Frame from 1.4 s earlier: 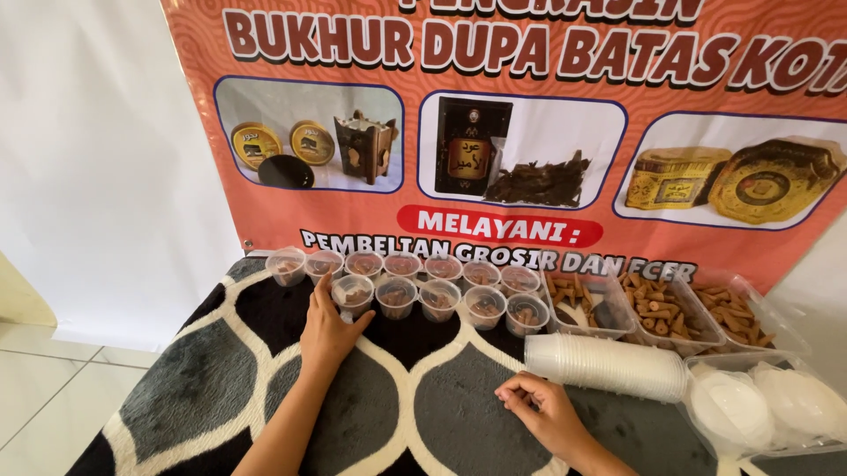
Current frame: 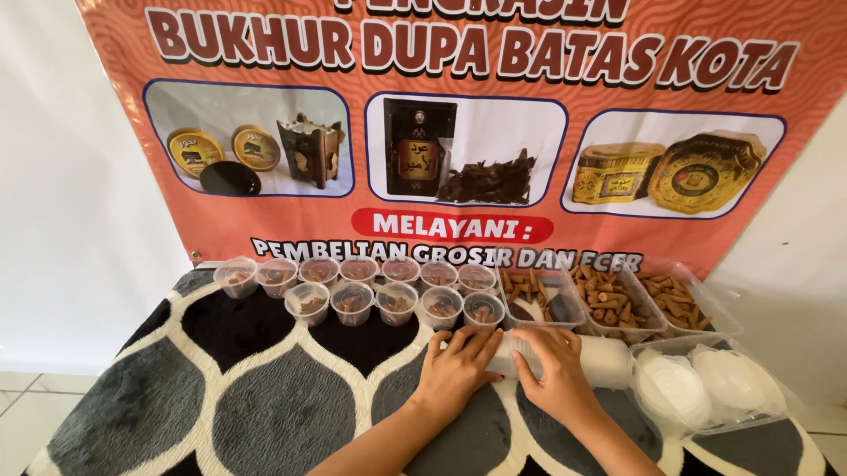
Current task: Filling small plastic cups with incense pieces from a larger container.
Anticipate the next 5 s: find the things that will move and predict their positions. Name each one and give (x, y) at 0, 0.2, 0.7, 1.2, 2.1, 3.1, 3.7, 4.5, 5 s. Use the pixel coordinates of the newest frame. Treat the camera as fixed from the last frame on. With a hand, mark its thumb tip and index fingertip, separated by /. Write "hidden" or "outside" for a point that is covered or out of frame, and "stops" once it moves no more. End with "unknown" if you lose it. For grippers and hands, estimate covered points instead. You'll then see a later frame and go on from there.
small clear plastic cup: (495, 354) (495, 354) (495, 356) (483, 354) (444, 360) stops
brown incense cone: hidden hidden hidden hidden hidden hidden (495, 276) (461, 329) (439, 363)
left hand: (496, 371)/(498, 331) (496, 373)/(498, 332) (495, 377)/(497, 334) (487, 377)/(484, 334) (452, 385)/(432, 338) (452, 386)/(441, 334) (452, 381)/(438, 331) (439, 377)/(439, 334) (449, 379)/(439, 333)
right hand: (513, 355)/(507, 336) (513, 355)/(507, 338) (515, 355)/(509, 342) (520, 355)/(509, 343) (486, 380)/(485, 332) (527, 302)/(518, 308) (487, 305)/(487, 302) (445, 374)/(438, 376) (501, 297)/(497, 308)

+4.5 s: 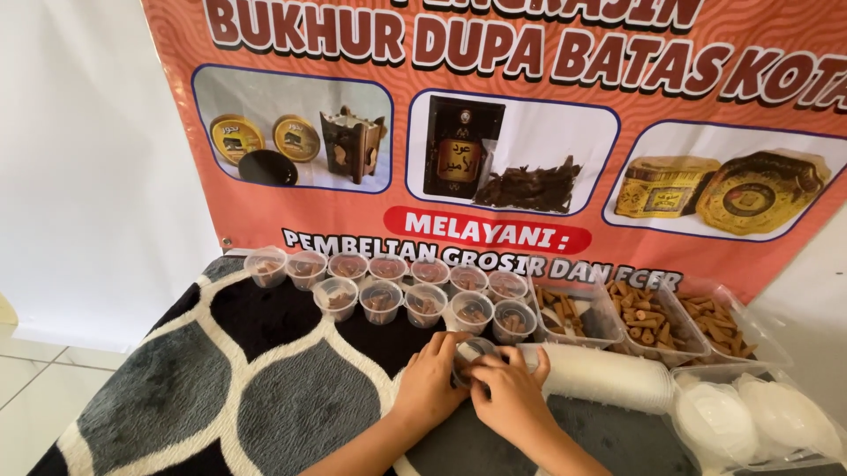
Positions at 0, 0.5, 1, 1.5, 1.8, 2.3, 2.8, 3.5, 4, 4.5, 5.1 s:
brown incense cone: (491, 335) (467, 368) (467, 368) (467, 368) (467, 368) (467, 368) (467, 368) (467, 368) (467, 368) (467, 368) hidden
brown incense cone: hidden hidden hidden hidden hidden (522, 309) (473, 362) (473, 361) (473, 361) (473, 361) hidden
brown incense cone: hidden hidden hidden hidden hidden hidden hidden hidden hidden (548, 295) (472, 358)
right hand: (473, 380)/(464, 382) (536, 306)/(531, 317) (559, 310)/(535, 294) (551, 310)/(542, 303) (553, 305)/(537, 310) (541, 330)/(521, 322) (492, 389)/(480, 386) (517, 358)/(498, 352) (560, 308)/(543, 323) (564, 308)/(565, 324) (488, 369)/(478, 360)

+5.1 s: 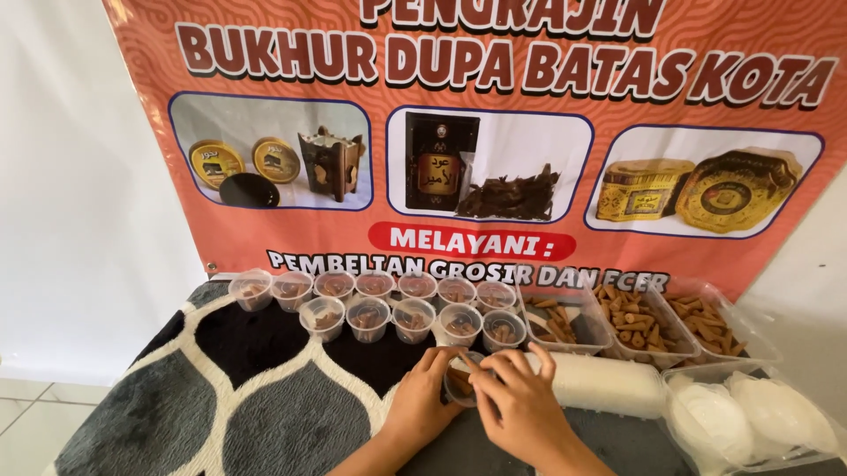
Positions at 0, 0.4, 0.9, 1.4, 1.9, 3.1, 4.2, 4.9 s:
right hand: (477, 385)/(466, 376) (477, 393)/(477, 398) (504, 356)/(498, 349) (554, 319)/(549, 335) (547, 321)/(550, 333) (461, 383)/(439, 368) (546, 323)/(538, 322) (546, 329)/(533, 319)

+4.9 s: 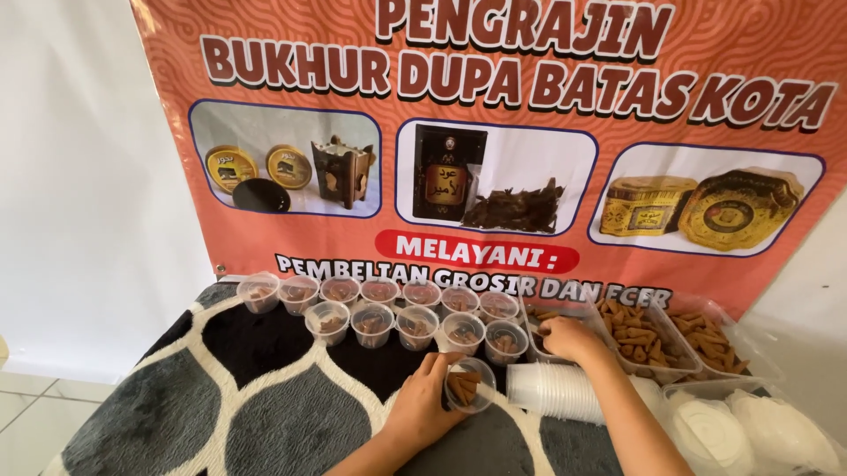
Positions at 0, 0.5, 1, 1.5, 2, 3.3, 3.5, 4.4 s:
small clear plastic cup: (468, 385) (468, 387) (473, 391) (471, 390) (470, 391) (477, 387) (482, 389) (490, 401)
round clear plastic lid: hidden hidden hidden hidden (711, 431) (600, 340) (488, 388) (492, 398)
brown incense cone: hidden (538, 320) (478, 386) (471, 385) hidden hidden hidden hidden
left hand: (472, 413)/(463, 357) (472, 415)/(463, 360) (473, 410)/(469, 364) (475, 415)/(467, 364) (475, 416)/(465, 361) (488, 416)/(471, 356) (494, 419)/(469, 362) (500, 429)/(485, 377)
right hand: (551, 340)/(538, 330) (541, 351)/(534, 334) (482, 421)/(473, 403) (551, 382)/(547, 370) (714, 417)/(723, 419) (621, 380)/(610, 350) (500, 456)/(498, 417) (503, 449)/(496, 422)

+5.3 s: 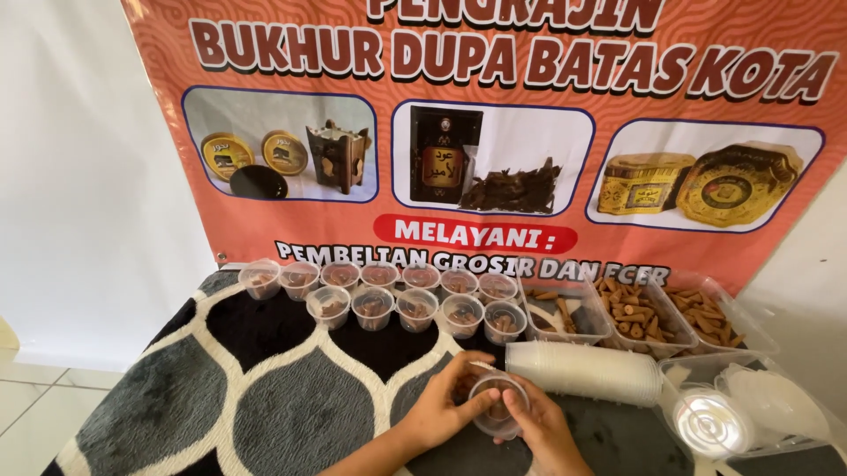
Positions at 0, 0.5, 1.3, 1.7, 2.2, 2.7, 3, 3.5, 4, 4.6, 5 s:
small clear plastic cup: (498, 405) (502, 405) (500, 385) (506, 400) (506, 403) (498, 385) (497, 405) (507, 407) (519, 394) (499, 404) (506, 399)
round clear plastic lid: (499, 401) (503, 401) (501, 381) (507, 396) (507, 400) (499, 382) (498, 400) (508, 403) (522, 389) (500, 399) (509, 395)
left hand: (496, 392)/(495, 361) (503, 401)/(495, 379) (483, 373)/(490, 350) (502, 395)/(498, 375) (503, 398)/(500, 382) (485, 375)/(481, 344) (497, 391)/(502, 369) (502, 398)/(499, 378) (506, 407)/(494, 356) (497, 388)/(499, 364) (501, 395)/(500, 367)
right hand: (507, 381)/(493, 373) (513, 383)/(498, 384) (503, 391)/(497, 374) (512, 384)/(496, 379) (511, 385)/(499, 386) (503, 390)/(496, 370) (502, 394)/(492, 384) (510, 390)/(500, 390) (526, 378)/(511, 370) (509, 387)/(502, 381) (515, 383)/(506, 378)

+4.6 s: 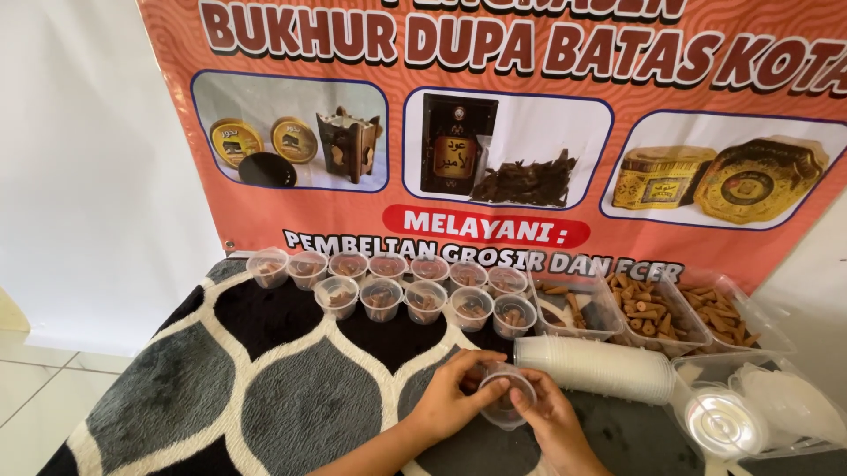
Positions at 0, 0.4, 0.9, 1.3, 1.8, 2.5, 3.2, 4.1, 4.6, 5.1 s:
small clear plastic cup: (506, 398) (513, 393) (510, 395) (505, 399) (460, 395) (272, 319) (285, 302) stops
round clear plastic lid: (507, 393) (515, 389) (511, 390) (506, 396) (461, 392) (272, 313) (285, 295) stops
small clear plastic cup: hidden hidden hidden hidden hidden (521, 358) (521, 358) (521, 358) (518, 355) (465, 374)
left hand: (504, 382)/(506, 358) (507, 389)/(506, 360) (504, 394)/(496, 372) (519, 447)/(503, 367) (468, 433)/(450, 367) (295, 331)/(246, 294) (304, 318)/(252, 284) (481, 412)/(458, 355) (524, 378)/(525, 334) (478, 405)/(448, 337)
right hand: (515, 381)/(507, 375) (521, 377)/(511, 372) (517, 380)/(505, 373) (510, 383)/(504, 374) (504, 389)/(492, 383) (502, 398)/(487, 400) (498, 401)/(485, 404) (548, 367)/(546, 344) (551, 363)/(546, 348) (542, 339)/(547, 322)

